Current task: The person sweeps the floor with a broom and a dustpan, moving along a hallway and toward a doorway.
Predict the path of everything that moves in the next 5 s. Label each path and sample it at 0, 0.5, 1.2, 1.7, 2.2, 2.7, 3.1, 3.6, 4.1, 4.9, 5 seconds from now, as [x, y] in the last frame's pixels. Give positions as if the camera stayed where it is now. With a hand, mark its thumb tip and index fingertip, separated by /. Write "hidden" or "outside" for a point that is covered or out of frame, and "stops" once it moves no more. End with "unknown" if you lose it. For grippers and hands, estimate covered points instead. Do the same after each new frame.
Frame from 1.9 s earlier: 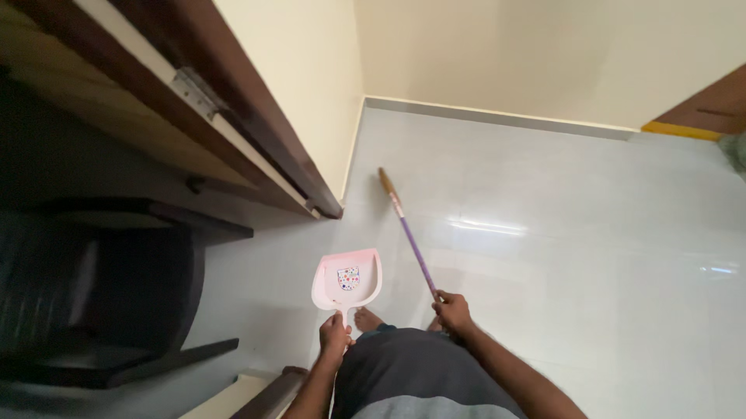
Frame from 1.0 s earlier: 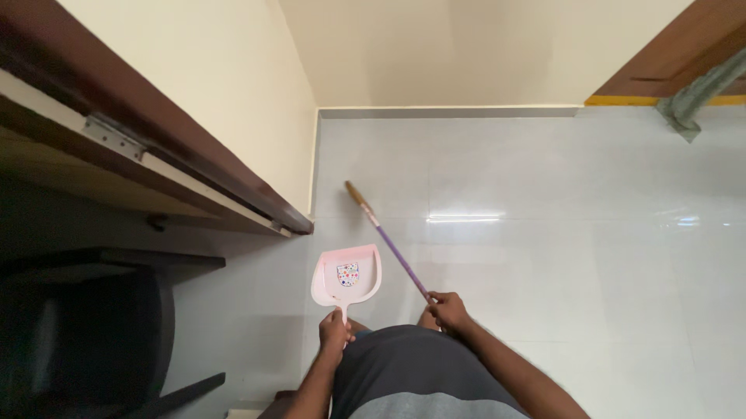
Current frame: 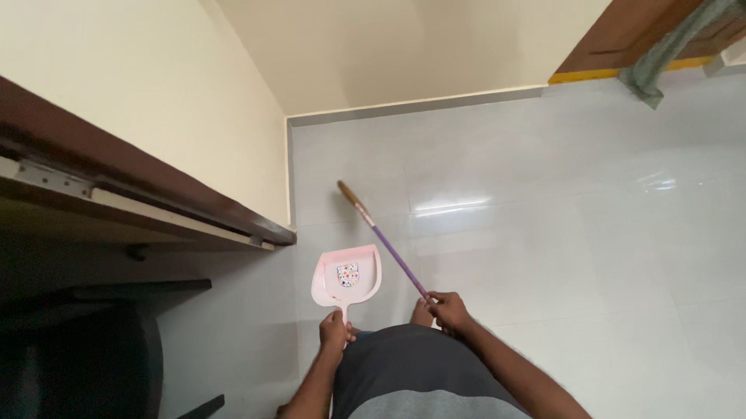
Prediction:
pink plastic dustpan: [346, 277] [363, 276] [366, 279] [352, 286] [354, 279] [336, 285] [335, 286] [371, 285] [383, 292] [423, 299] [421, 299]
grass broom with purple handle: [385, 241] [418, 253] [402, 288] [419, 262] [395, 285] [422, 269] [403, 273] [429, 294] [468, 281] [487, 308] [498, 298]
left hand: [340, 304]/[350, 316] [355, 303]/[367, 313] [355, 304]/[365, 316] [339, 310]/[349, 322] [339, 302]/[347, 316] [320, 308]/[328, 319] [319, 310]/[327, 322] [353, 307]/[361, 320] [367, 315]/[377, 330] [404, 322]/[409, 336] [403, 321]/[409, 334]
right hand: [432, 308]/[427, 297] [453, 308]/[451, 299] [439, 326]/[433, 322] [437, 332]/[436, 319] [422, 343]/[419, 334] [421, 336]/[425, 322] [419, 342]/[419, 334] [448, 354]/[441, 351] [470, 352]/[473, 339] [491, 381]/[493, 369] [495, 375]/[498, 360]

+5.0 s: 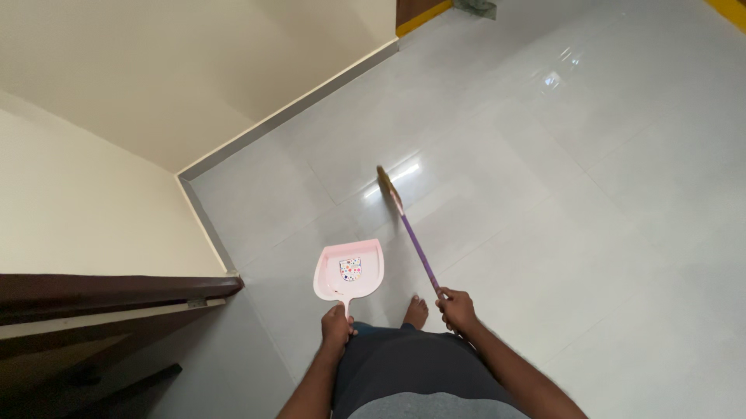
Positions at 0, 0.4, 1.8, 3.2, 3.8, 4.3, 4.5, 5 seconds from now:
pink plastic dustpan: [349, 272] [344, 260] [306, 245] [330, 231] [337, 234] [360, 232] [368, 228] [368, 218]
grass broom with purple handle: [413, 236] [425, 225] [410, 231] [425, 234] [430, 205] [454, 231] [436, 223] [472, 211]
left hand: [341, 300]/[352, 308] [336, 290]/[346, 300] [291, 269]/[300, 279] [315, 257]/[323, 269] [323, 261]/[330, 272] [346, 256]/[354, 272] [355, 254]/[362, 267] [353, 247]/[362, 258]
right hand: [438, 302]/[438, 289] [436, 293]/[439, 279] [395, 283]/[401, 276] [415, 287]/[417, 284] [427, 273]/[433, 265] [447, 281]/[452, 274] [445, 279]/[448, 271] [456, 272]/[462, 263]

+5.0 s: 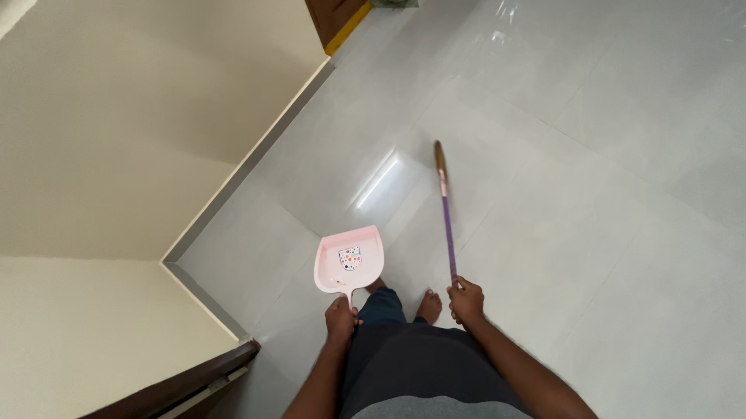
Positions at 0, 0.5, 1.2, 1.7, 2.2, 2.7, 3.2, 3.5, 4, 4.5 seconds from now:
pink plastic dustpan: [349, 261] [350, 242] [321, 233] [319, 208] [334, 210] [343, 211] [346, 212] [346, 215] [360, 214] [370, 213]
grass broom with purple handle: [448, 221] [427, 228] [398, 189] [419, 202] [405, 193] [447, 204] [403, 191] [430, 170] [450, 194] [445, 176]
left hand: [343, 294]/[355, 302] [343, 270]/[353, 277] [315, 258]/[326, 265] [311, 233]/[322, 240] [322, 233]/[330, 245] [333, 236]/[341, 246] [336, 236]/[346, 245] [338, 241]/[349, 249] [352, 239]/[362, 249] [365, 238]/[377, 248]
right hand: [450, 288]/[454, 275] [440, 282]/[438, 279] [417, 245]/[421, 240] [416, 250]/[414, 250] [414, 255]/[422, 247] [438, 250]/[438, 250] [427, 243]/[430, 234] [438, 233]/[446, 224] [456, 242]/[456, 243] [463, 233]/[466, 219]

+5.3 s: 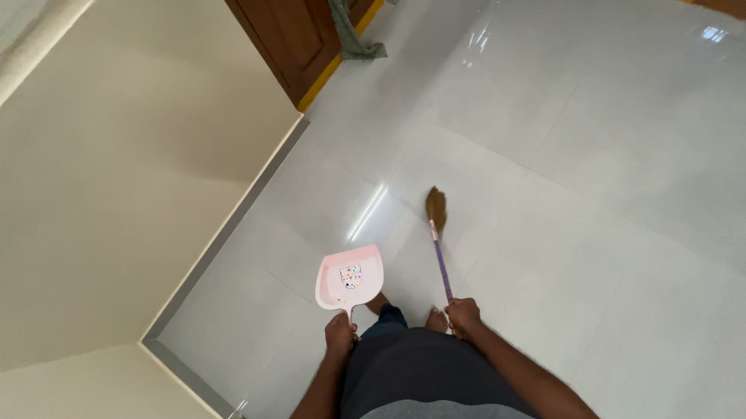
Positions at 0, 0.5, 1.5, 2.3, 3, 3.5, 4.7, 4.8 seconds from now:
pink plastic dustpan: [350, 279] [342, 261] [335, 239] [346, 232] [364, 226] [370, 232] [380, 236] [377, 237]
grass broom with purple handle: [439, 254] [409, 215] [396, 225] [431, 223] [451, 196] [430, 210] [432, 208] [427, 198]
left hand: [344, 307]/[355, 315] [335, 286]/[345, 294] [326, 263]/[335, 271] [337, 256]/[345, 264] [356, 251]/[364, 262] [364, 258]/[373, 267] [378, 263]/[391, 276] [376, 265]/[389, 272]
right hand: [446, 305]/[445, 305] [430, 284]/[432, 274] [416, 282]/[420, 272] [435, 274]/[435, 280] [456, 251]/[454, 254] [456, 255]/[453, 264] [471, 254]/[468, 247] [470, 253]/[460, 248]

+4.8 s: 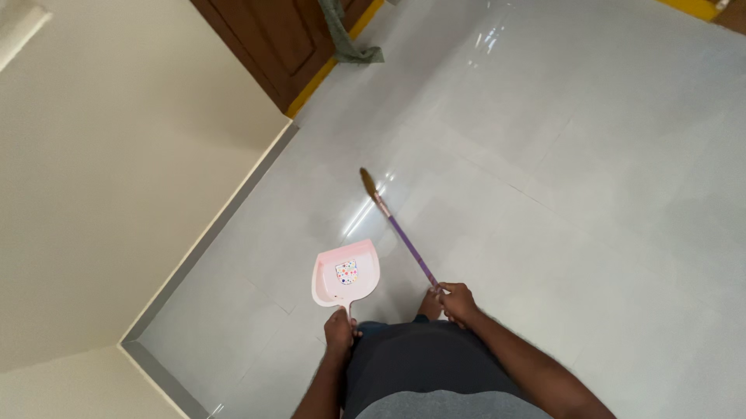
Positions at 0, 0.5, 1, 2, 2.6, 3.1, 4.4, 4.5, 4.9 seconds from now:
pink plastic dustpan: [345, 275] [321, 290] [303, 306] [276, 338] [262, 351] [259, 361] [285, 358] [285, 357] [294, 351]
grass broom with purple handle: [401, 234] [403, 248] [363, 242] [321, 271] [318, 281] [300, 284] [283, 280] [288, 294] [320, 304]
left hand: [341, 305]/[354, 313] [321, 317]/[335, 328] [308, 334]/[322, 340] [285, 368]/[299, 364] [272, 377]/[286, 374] [272, 388]/[285, 381] [304, 379]/[317, 369] [305, 377]/[318, 368] [314, 370]/[326, 360]
right hand: [439, 297]/[431, 289] [423, 295]/[430, 302] [406, 294]/[405, 278] [370, 312]/[368, 297] [359, 311]/[362, 317] [337, 299]/[340, 288] [347, 284]/[343, 278] [352, 287]/[347, 285] [367, 281]/[373, 287]

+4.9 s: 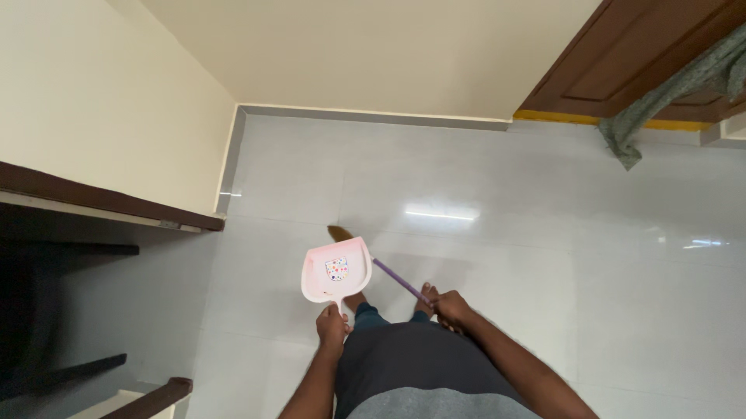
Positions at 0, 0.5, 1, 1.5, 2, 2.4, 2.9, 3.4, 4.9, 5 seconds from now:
pink plastic dustpan: [337, 272] [337, 285] [321, 304] [304, 311] [285, 335] [270, 350] [256, 366] [250, 387] [245, 363] [245, 363]
grass broom with purple handle: [386, 269] [406, 234] [389, 276] [377, 260] [356, 286] [334, 270] [334, 299] [308, 291] [293, 275] [290, 265]
left hand: [333, 300]/[345, 304] [340, 312]/[354, 316] [325, 328]/[337, 328] [310, 337]/[322, 333] [294, 358]/[305, 350] [280, 373]/[291, 364] [267, 387]/[278, 378] [263, 410]/[273, 399] [261, 381]/[270, 371] [263, 380]/[270, 370]
right hand: [433, 303]/[429, 310] [453, 296]/[448, 284] [437, 313]/[433, 310] [423, 319]/[419, 308] [406, 323]/[403, 321] [383, 317]/[380, 308] [376, 331]/[370, 327] [359, 336]/[355, 327] [335, 291]/[336, 288] [333, 285]/[332, 280]

